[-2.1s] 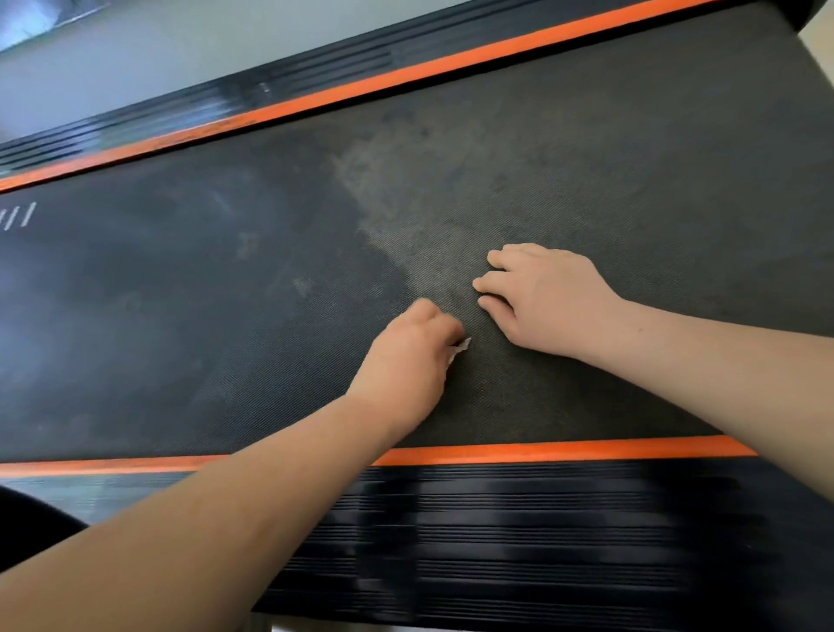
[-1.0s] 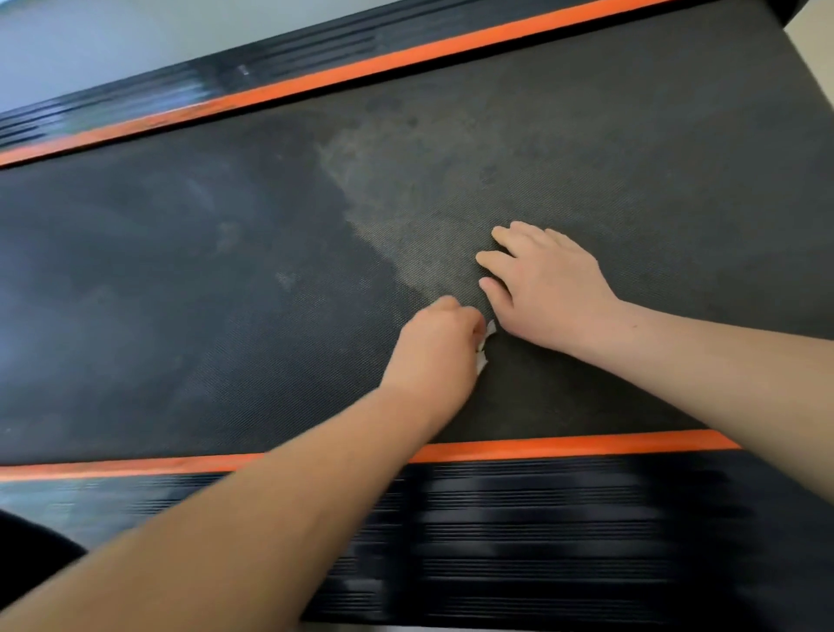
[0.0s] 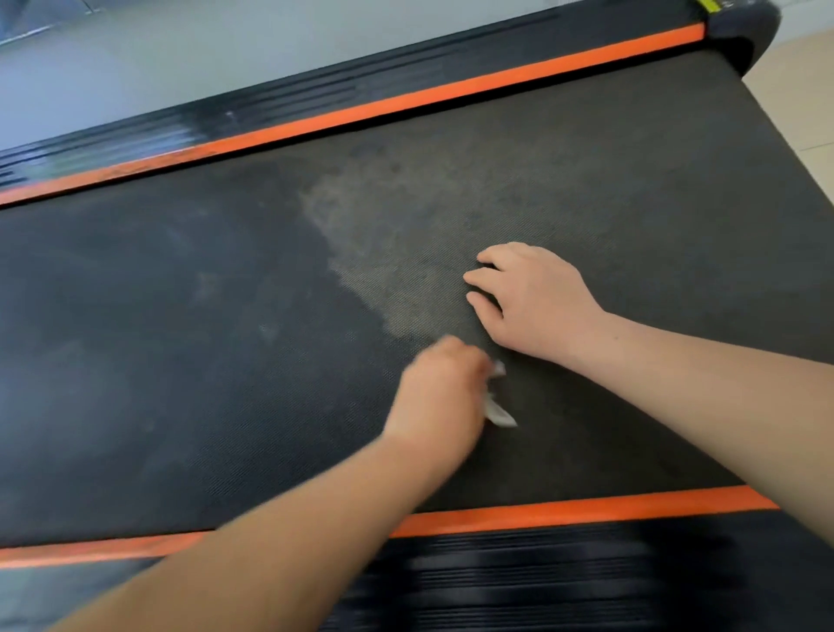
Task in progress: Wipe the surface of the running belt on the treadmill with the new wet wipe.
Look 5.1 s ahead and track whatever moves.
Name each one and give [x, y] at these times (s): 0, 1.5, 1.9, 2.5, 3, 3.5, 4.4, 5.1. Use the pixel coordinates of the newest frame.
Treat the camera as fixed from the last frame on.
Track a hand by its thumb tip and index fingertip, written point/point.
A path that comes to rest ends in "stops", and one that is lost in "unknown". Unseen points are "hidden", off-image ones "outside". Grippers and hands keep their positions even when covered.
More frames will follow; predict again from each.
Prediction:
crumpled white wet wipe: [495, 401] [436, 323] [410, 300] [347, 255] [433, 313] [383, 241] [317, 180] [337, 161]
left hand: [477, 373]/[487, 378] [410, 314]/[418, 312] [384, 298]/[391, 295] [343, 271]/[355, 262] [414, 332]/[428, 318] [356, 261]/[367, 248] [314, 205]/[315, 194] [347, 193]/[351, 177]
right hand: [477, 291]/[481, 286] [439, 257]/[440, 250] [427, 241]/[428, 233] [423, 243]/[423, 231] [420, 244]/[426, 243] [398, 202]/[394, 177] [374, 219]/[388, 151] [372, 219]/[390, 154]

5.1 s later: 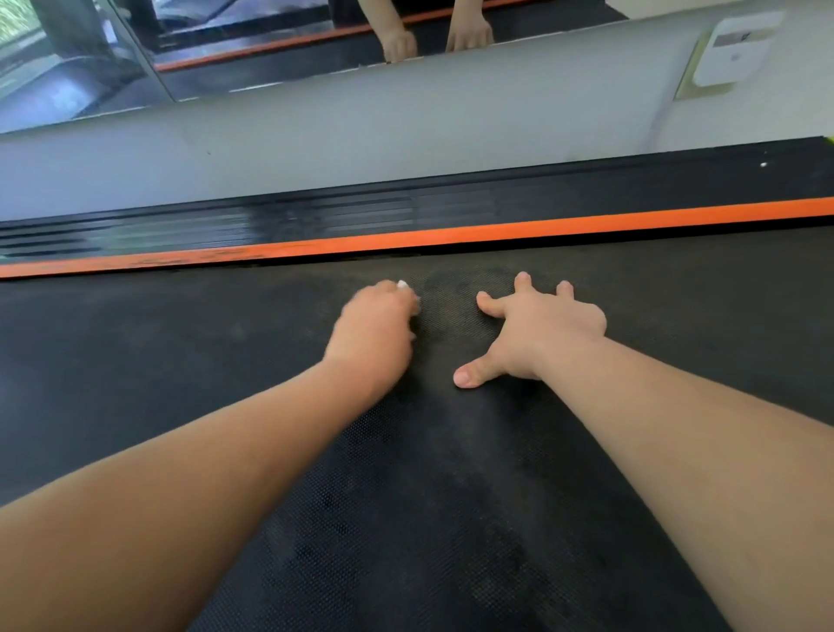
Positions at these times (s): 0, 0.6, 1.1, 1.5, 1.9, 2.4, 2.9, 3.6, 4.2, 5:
crumpled white wet wipe: [409, 293] [405, 331] [425, 347] [423, 345] [408, 298] [423, 270] [441, 278] [489, 289] [429, 282] [444, 279]
left hand: [415, 333]/[423, 313] [403, 360]/[410, 339] [424, 367]/[432, 357] [410, 352]/[413, 359] [389, 295]/[396, 304] [413, 272]/[414, 282] [421, 276]/[433, 277] [464, 290]/[474, 284] [400, 286]/[403, 280] [406, 291]/[412, 288]
right hand: [449, 382]/[475, 293] [452, 381]/[478, 292] [452, 380]/[478, 291] [453, 390]/[480, 300] [455, 393]/[488, 322] [451, 391]/[482, 295] [449, 383]/[470, 296] [453, 383]/[476, 286] [449, 380]/[471, 289] [445, 381]/[468, 292]

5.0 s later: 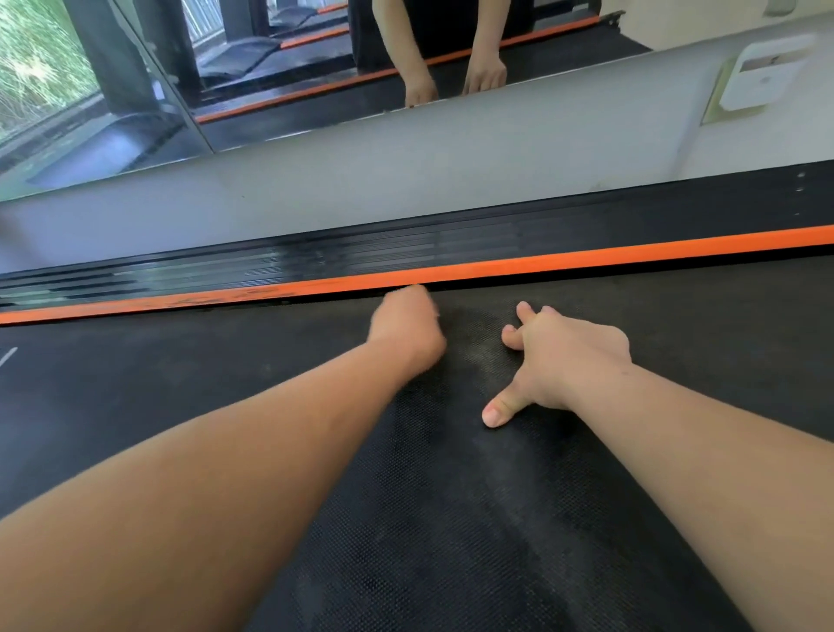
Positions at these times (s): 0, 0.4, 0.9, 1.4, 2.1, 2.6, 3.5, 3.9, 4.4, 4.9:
crumpled white wet wipe: [472, 313] [480, 311] [549, 320] [549, 320] [507, 315] [531, 376] [593, 610] [627, 572] outside outside
left hand: [435, 326]/[441, 322] [459, 317]/[467, 311] [544, 326]/[542, 331] [524, 328]/[538, 324] [490, 332]/[500, 327] [519, 425]/[532, 425] outside outside/[608, 627] outside outside
right hand: [478, 422]/[498, 327] [524, 383]/[542, 290] [612, 400]/[607, 314] [618, 401]/[613, 315] [624, 398]/[620, 314] [623, 397]/[621, 313] outside/[658, 482] outside/[661, 483] outside/[668, 487] outside

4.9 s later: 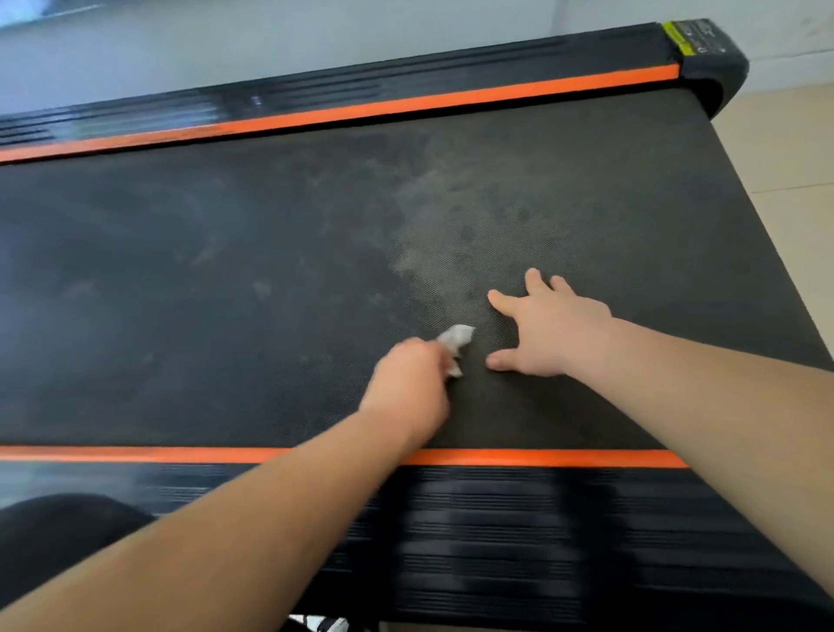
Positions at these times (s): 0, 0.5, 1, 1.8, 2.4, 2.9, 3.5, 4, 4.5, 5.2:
crumpled white wet wipe: [453, 344] [496, 389] [526, 398] [504, 346] [420, 255] [437, 258] [523, 326] [506, 380] [488, 371] [520, 338]
left hand: [438, 371]/[450, 365] [463, 392]/[479, 390] [490, 392]/[501, 397] [484, 366]/[497, 369] [401, 264]/[414, 266] [430, 279]/[447, 280] [501, 336]/[513, 339] [501, 376]/[507, 361] [471, 373]/[473, 358] [518, 335]/[509, 332]
right hand: [484, 352]/[489, 280] [504, 354]/[495, 297] [531, 348]/[507, 300] [541, 341]/[514, 307] [507, 307]/[501, 253] [508, 306]/[504, 250] [537, 300]/[508, 249] [566, 356]/[560, 303] [569, 376]/[571, 309] [597, 345]/[598, 302]

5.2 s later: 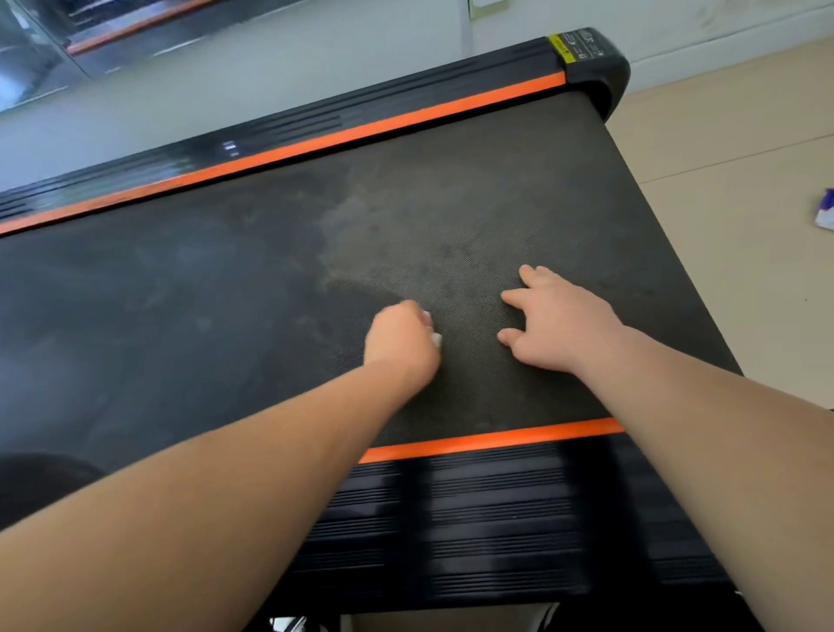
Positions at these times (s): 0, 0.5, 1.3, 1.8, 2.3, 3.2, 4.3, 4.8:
crumpled white wet wipe: [434, 334] [441, 327] [330, 271] [371, 270] [362, 256] [408, 255] [461, 300] [483, 303]
left hand: [431, 330]/[424, 329] [442, 322]/[438, 319] [337, 265]/[336, 267] [363, 250]/[361, 258] [354, 248]/[356, 250] [397, 247]/[400, 248] [440, 282]/[441, 286] [466, 298]/[469, 297]
right hand: [498, 331]/[502, 292] [473, 287]/[469, 274] [405, 264]/[403, 238] [402, 263]/[400, 238] [402, 260]/[399, 234] [448, 243]/[437, 222] [459, 245]/[438, 217] [515, 324]/[512, 244]

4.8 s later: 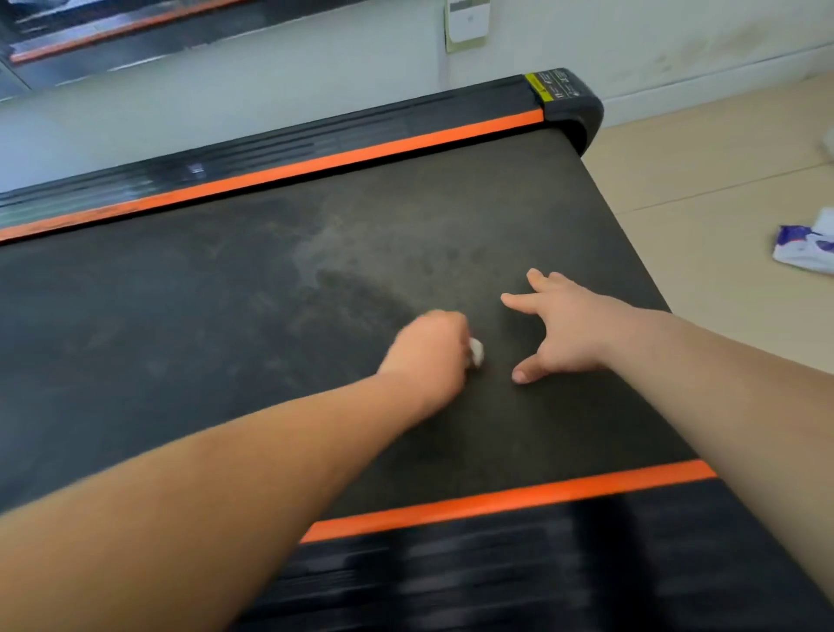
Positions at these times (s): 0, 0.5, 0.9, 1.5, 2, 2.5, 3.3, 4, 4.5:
crumpled white wet wipe: [474, 352] [424, 389] [453, 418] [436, 423] [501, 404] [507, 407] [523, 391] [516, 398] [597, 405]
left hand: [457, 347]/[459, 345] [409, 396]/[406, 391] [412, 428]/[416, 420] [417, 429]/[413, 426] [494, 417]/[491, 419] [498, 413]/[505, 408] [510, 410]/[519, 409] [505, 405]/[511, 410] [575, 405]/[581, 411]
right hand: [511, 377]/[503, 288] [523, 429]/[521, 346] [522, 424]/[522, 345] [520, 426]/[520, 345] [565, 373]/[556, 341] [561, 356]/[558, 338] [545, 353]/[542, 319] [603, 359]/[613, 316] [645, 331]/[654, 309]

